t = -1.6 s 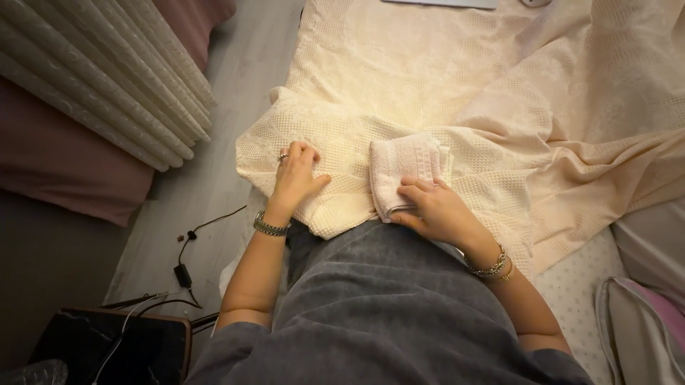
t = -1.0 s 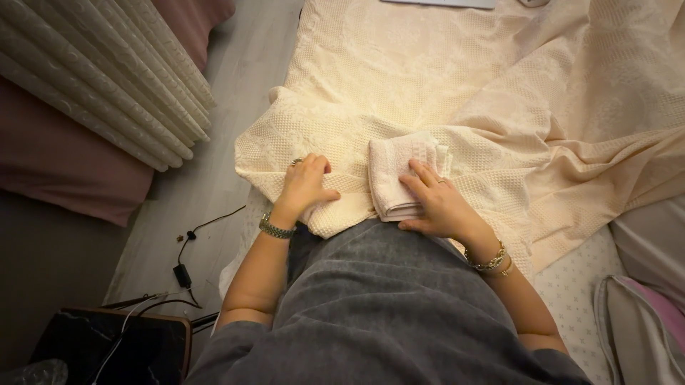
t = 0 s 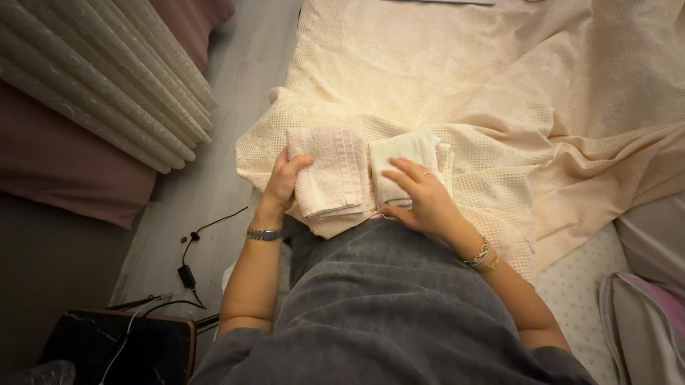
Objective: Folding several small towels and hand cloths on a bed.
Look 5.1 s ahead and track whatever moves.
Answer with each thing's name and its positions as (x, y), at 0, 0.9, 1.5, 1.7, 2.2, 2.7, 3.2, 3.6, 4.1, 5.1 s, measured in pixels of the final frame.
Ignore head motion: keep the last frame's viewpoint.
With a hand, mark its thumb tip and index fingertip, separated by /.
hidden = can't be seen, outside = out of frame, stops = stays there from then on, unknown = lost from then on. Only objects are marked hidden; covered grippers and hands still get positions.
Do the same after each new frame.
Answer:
pale pink towel with woven border: (330, 171) (313, 167) stops
white towel with lace trim: (405, 163) (448, 148) (421, 178) (406, 187) (402, 197) (442, 186) (417, 190) (399, 188) (411, 175) (422, 194)
left hand: (313, 158)/(315, 139) (331, 166)/(313, 127) (404, 216)/(407, 165) (382, 190)/(390, 165) (348, 174)/(369, 182) (340, 174)/(377, 182) (351, 175)/(362, 165) (330, 161)/(307, 130) (332, 172)/(331, 153) (370, 199)/(403, 166)
right hand: (384, 214)/(381, 177) (470, 158)/(464, 144) (450, 166)/(457, 135) (439, 175)/(442, 153) (465, 186)/(460, 174) (529, 152)/(505, 160) (523, 187)/(477, 145) (485, 173)/(482, 144) (470, 198)/(480, 167) (461, 186)/(459, 176)

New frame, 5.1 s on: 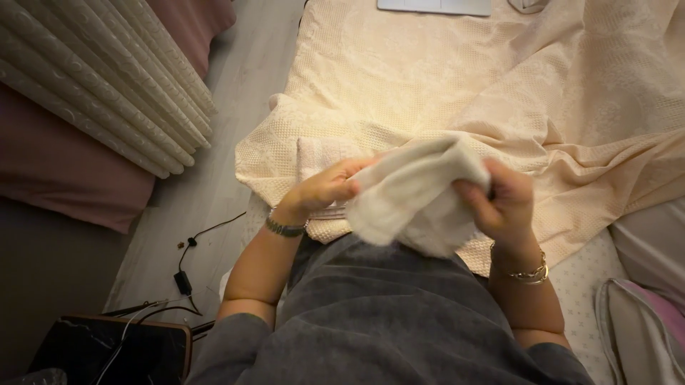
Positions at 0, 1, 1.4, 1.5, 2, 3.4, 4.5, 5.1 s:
white towel with lace trim: (420, 192) (409, 187) (409, 190) (409, 194) (399, 212) (330, 161) stops
dusty pink towel with lace trim: (411, 157) (411, 157) (411, 157) (411, 157) (411, 157) (419, 168) (407, 193) (385, 192)
left hand: (369, 196)/(401, 165) (375, 174)/(361, 136) (363, 172)/(361, 146) (361, 167)/(355, 143) (381, 220)/(385, 202) (355, 171)/(342, 138) (395, 209)/(369, 149) (350, 166)/(370, 156)
right hand: (457, 185)/(455, 175) (434, 208)/(440, 162) (442, 200)/(453, 185) (442, 197)/(451, 182) (430, 202)/(428, 168) (432, 175)/(434, 154) (435, 198)/(417, 179) (431, 202)/(429, 172)

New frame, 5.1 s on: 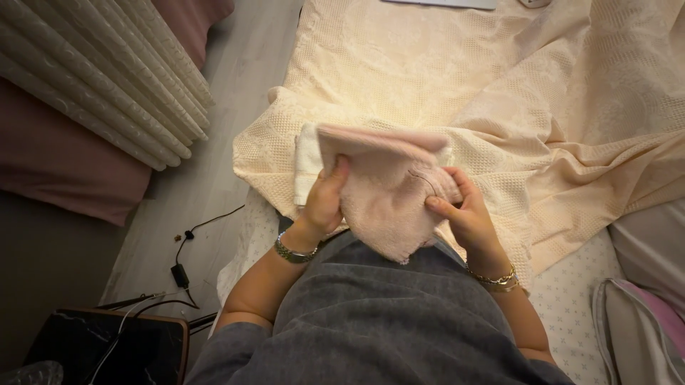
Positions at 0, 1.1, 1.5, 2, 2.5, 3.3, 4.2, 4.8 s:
dusty pink towel with lace trim: (387, 190) (391, 255) (410, 210) (428, 229) (405, 217) (402, 183) (403, 204) (443, 184)
left hand: (351, 163)/(372, 152) (407, 234)/(405, 201) (360, 187)/(353, 182) (303, 192)/(288, 178) (324, 198)/(328, 204) (317, 189)/(314, 169) (303, 171)/(333, 163) (381, 205)/(398, 191)
right hand: (433, 201)/(431, 170) (420, 228)/(427, 220) (507, 192)/(518, 191) (547, 197)/(556, 187) (479, 218)/(458, 200) (485, 209)/(491, 191) (498, 155)/(471, 151) (486, 154)/(445, 153)

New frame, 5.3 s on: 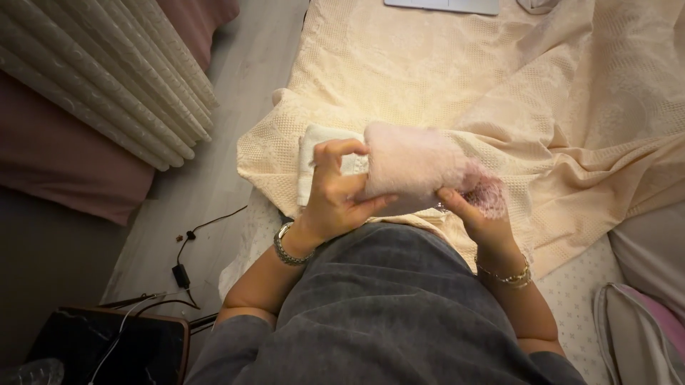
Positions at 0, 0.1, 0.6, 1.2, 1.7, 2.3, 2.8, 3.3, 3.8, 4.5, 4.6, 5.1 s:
dusty pink towel with lace trim: (420, 168) (415, 168) (342, 174) stops
cream terry towel: (420, 162) (420, 162) (420, 162) (424, 167) (424, 165) hidden (465, 198) (435, 181) (419, 179) (419, 181) (418, 179) (409, 177)
left hand: (395, 202)/(376, 186) (398, 216)/(379, 198) (334, 158)/(318, 141) (338, 160)/(306, 137) (367, 167)/(349, 130) (406, 210)/(408, 191) (394, 191)/(390, 159) (412, 250)/(420, 168) (414, 239)/(424, 193) (418, 243)/(414, 172) (411, 245)/(412, 171) (398, 228)/(408, 165)
right hand: (445, 192)/(438, 167) (441, 198)/(439, 170) (423, 177)/(433, 167) (427, 178)/(448, 165) (442, 165)/(439, 156) (442, 188)/(427, 180) (531, 179)/(503, 168) (421, 239)/(432, 176) (406, 238)/(424, 180) (403, 242)/(421, 192) (401, 242)/(418, 195) (401, 234)/(420, 190)

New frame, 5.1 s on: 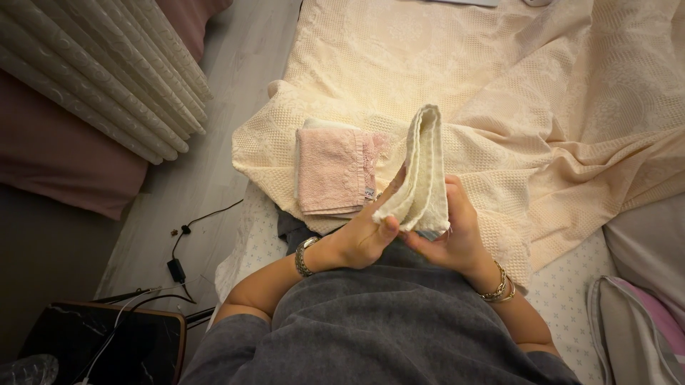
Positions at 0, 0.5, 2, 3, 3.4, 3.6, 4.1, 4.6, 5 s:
cream terry towel: (421, 178) (423, 178) (397, 218) (397, 181) (417, 182) (422, 168) (433, 140) (416, 160) (416, 160)
left hand: (399, 226)/(409, 161) (407, 209)/(410, 172) (343, 192)/(349, 158) (304, 143)/(317, 137) (403, 210)/(409, 182) (398, 212)/(416, 185) (351, 162)/(340, 144) (328, 164)/(297, 130) (336, 161)/(318, 130)
right hand: (401, 231)/(420, 187) (416, 215)/(420, 194) (461, 206)/(458, 194) (494, 156)/(481, 145) (432, 202)/(445, 182) (408, 216)/(432, 179) (432, 171)/(442, 151) (403, 205)/(405, 183) (400, 196)/(402, 166)

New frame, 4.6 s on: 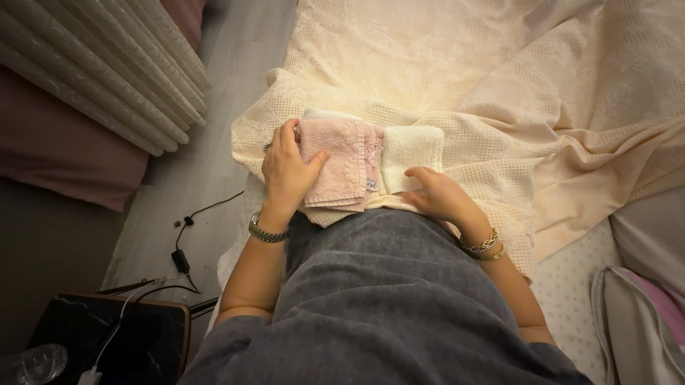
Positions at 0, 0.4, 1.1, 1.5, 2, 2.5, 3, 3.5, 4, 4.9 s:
dusty pink towel with lace trim: (337, 163) (343, 168) (421, 162) (410, 164) (401, 188) (392, 197) (402, 192) (416, 213) (395, 200) (398, 165)
left hand: (327, 154)/(295, 120) (335, 152)/(317, 120) (412, 230)/(412, 157) (394, 190)/(400, 163) (298, 137)/(327, 133) (325, 159)/(311, 124) (338, 193)/(338, 146) (330, 185)/(325, 177) (315, 161)/(339, 152) (331, 156)/(346, 142)
right hand: (404, 197)/(407, 174) (401, 188)/(404, 156) (409, 189)/(409, 156) (420, 186)/(417, 163) (489, 148)/(478, 153) (461, 189)/(453, 178) (463, 195)/(476, 156) (499, 191)/(504, 184) (476, 190)/(450, 172) (461, 166)/(444, 154)

